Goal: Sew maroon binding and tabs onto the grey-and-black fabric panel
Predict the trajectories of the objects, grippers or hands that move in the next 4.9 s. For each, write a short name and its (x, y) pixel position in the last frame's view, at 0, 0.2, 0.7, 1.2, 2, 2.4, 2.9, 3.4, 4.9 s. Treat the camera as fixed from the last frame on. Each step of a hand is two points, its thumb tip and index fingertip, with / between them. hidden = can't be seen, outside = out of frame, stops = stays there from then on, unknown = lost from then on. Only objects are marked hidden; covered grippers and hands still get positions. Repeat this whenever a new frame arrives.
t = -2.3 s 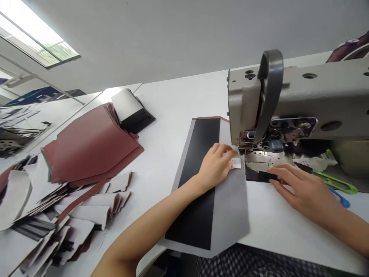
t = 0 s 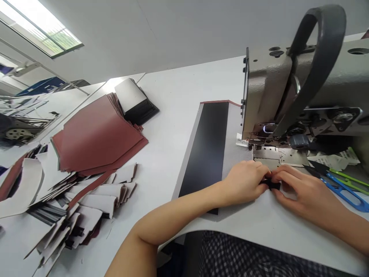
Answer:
grey-and-black fabric panel: (217, 154) (217, 156) (217, 155) (217, 155) (216, 155) (217, 155) (218, 149) (219, 141) (217, 141)
small white label: (241, 139) (241, 139) (241, 139) (241, 140) (241, 140) (241, 139) (239, 134) (239, 127) (237, 124)
small black tab: (271, 183) (275, 183) (257, 163) (253, 156) (251, 155) (251, 154) (250, 148) hidden hidden
left hand: (266, 186)/(269, 181) (266, 187)/(266, 189) (252, 167)/(251, 168) (243, 166)/(248, 157) (246, 171)/(250, 159) (245, 170)/(249, 160) (245, 161)/(248, 153) (243, 150)/(247, 145) (193, 165)/(196, 146)
right hand: (275, 188)/(273, 184) (279, 183)/(268, 175) (256, 170)/(261, 169) (260, 154)/(263, 162) (267, 166)/(252, 159) (261, 169)/(248, 161) (260, 160)/(252, 153) (302, 157)/(294, 148) unknown

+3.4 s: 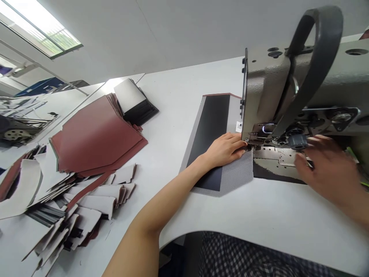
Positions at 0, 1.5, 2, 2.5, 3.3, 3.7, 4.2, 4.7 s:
left hand: (243, 150)/(247, 145) (193, 165)/(196, 146) (192, 146)/(199, 138) (205, 171)/(208, 165) (219, 186)/(214, 183) (223, 184)/(222, 184) (229, 174)/(224, 178) (222, 175)/(242, 168)

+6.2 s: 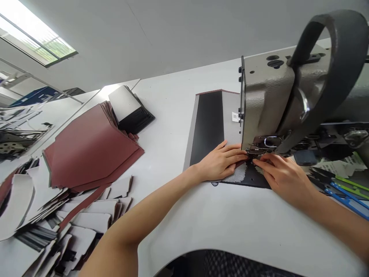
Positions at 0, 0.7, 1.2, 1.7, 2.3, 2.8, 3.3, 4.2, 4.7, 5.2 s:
grey-and-black fabric panel: (216, 135) (201, 173) (204, 170) (210, 171) (202, 170) (202, 171) (202, 171) (201, 170) stops
small white label: (236, 117) (210, 136) stops
left hand: (234, 164)/(247, 159) (254, 178)/(252, 163) (252, 167)/(247, 159) (181, 143)/(176, 133) (250, 198)/(253, 192) (249, 196)/(257, 186) (268, 217)/(248, 198) (257, 203)/(257, 188) (256, 203)/(254, 189) (256, 203)/(252, 194)
right hand: (266, 167)/(254, 162) (265, 168)/(252, 162) (264, 169)/(252, 162) (265, 179)/(257, 171) (264, 189)/(259, 185) (273, 191)/(259, 190) (261, 188)/(260, 189) (261, 183)/(262, 185) (264, 190)/(258, 193) (264, 198)/(256, 193)

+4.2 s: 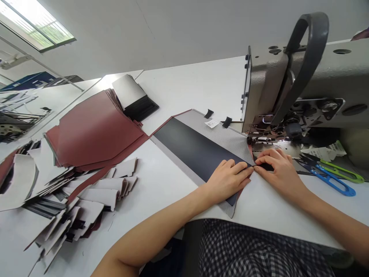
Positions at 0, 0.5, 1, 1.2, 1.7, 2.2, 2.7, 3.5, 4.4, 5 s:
grey-and-black fabric panel: (203, 152) (203, 151) (203, 151) (203, 151) (204, 149) (204, 134) (204, 132) (196, 153) (194, 152) (193, 145)
small white label: (212, 123) (213, 123) (213, 123) (213, 123) (213, 121) (213, 109) (214, 108) (195, 125) (195, 125) (196, 118)
small black tab: (209, 114) (209, 114) (209, 113) (210, 114) (210, 111) (210, 101) (210, 100) (187, 118) (187, 119) (188, 113)
small black tab: (227, 122) (227, 122) (227, 122) (228, 122) (227, 120) (226, 108) (226, 106) (208, 118) (208, 119) (209, 111)
left hand: (252, 180)/(252, 170) (251, 180)/(250, 171) (251, 180)/(247, 175) (250, 180)/(249, 174) (248, 175)/(248, 171) (246, 153)/(246, 152) (246, 150)/(246, 149) (246, 155)/(248, 146) (243, 163)/(251, 155) (242, 154)/(256, 152)
right hand: (256, 164)/(257, 167) (259, 169)/(253, 172) (259, 176)/(251, 172) (264, 175)/(252, 169) (264, 172)/(251, 164) (260, 155)/(250, 147) (259, 154)/(250, 146) (257, 166)/(256, 158) (256, 170)/(250, 160) (256, 164)/(249, 155)

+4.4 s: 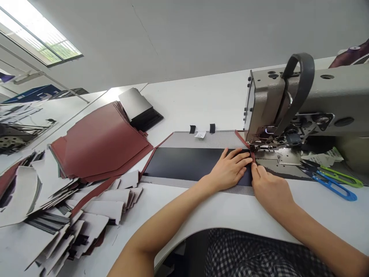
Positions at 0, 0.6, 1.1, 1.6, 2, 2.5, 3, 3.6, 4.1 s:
grey-and-black fabric panel: (199, 160) (198, 154) (198, 154) (198, 154) (201, 144) (202, 132) (202, 132) (201, 133) (200, 219)
small white label: (200, 135) (201, 128) (203, 127) (203, 127) (204, 120) (205, 112) (206, 112) (204, 112) hidden
small black tab: (193, 129) (193, 124) (195, 124) (196, 123) (197, 116) (198, 109) (199, 109) (197, 109) hidden
small black tab: (212, 129) (212, 121) (214, 123) (214, 121) (214, 115) (215, 107) (215, 107) (214, 107) (176, 170)
left hand: (247, 169)/(254, 161) (245, 160)/(258, 158) (244, 170)/(257, 174) (238, 172)/(250, 176) (238, 161)/(248, 165) (236, 146)/(246, 150) (235, 146)/(247, 150) (235, 145)/(246, 149) (240, 163)/(246, 157)
right hand: (260, 176)/(253, 166) (259, 170)/(252, 162) (272, 173)/(260, 168) (268, 175)/(254, 179) (265, 167)/(251, 163) (264, 165)/(251, 158) (264, 165)/(250, 159) (263, 165)/(250, 161) (266, 164)/(253, 163)

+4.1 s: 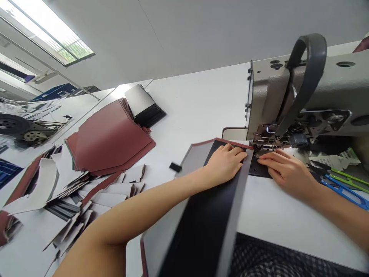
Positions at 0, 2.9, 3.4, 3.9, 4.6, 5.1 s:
grey-and-black fabric panel: (199, 215) hidden (210, 210) (203, 204) stops
small black tab: (175, 167) hidden (181, 172) (172, 179) (177, 174) (178, 174)
long white-and-black fabric strip: hidden hidden (236, 209) (224, 202) (238, 197) (238, 200)

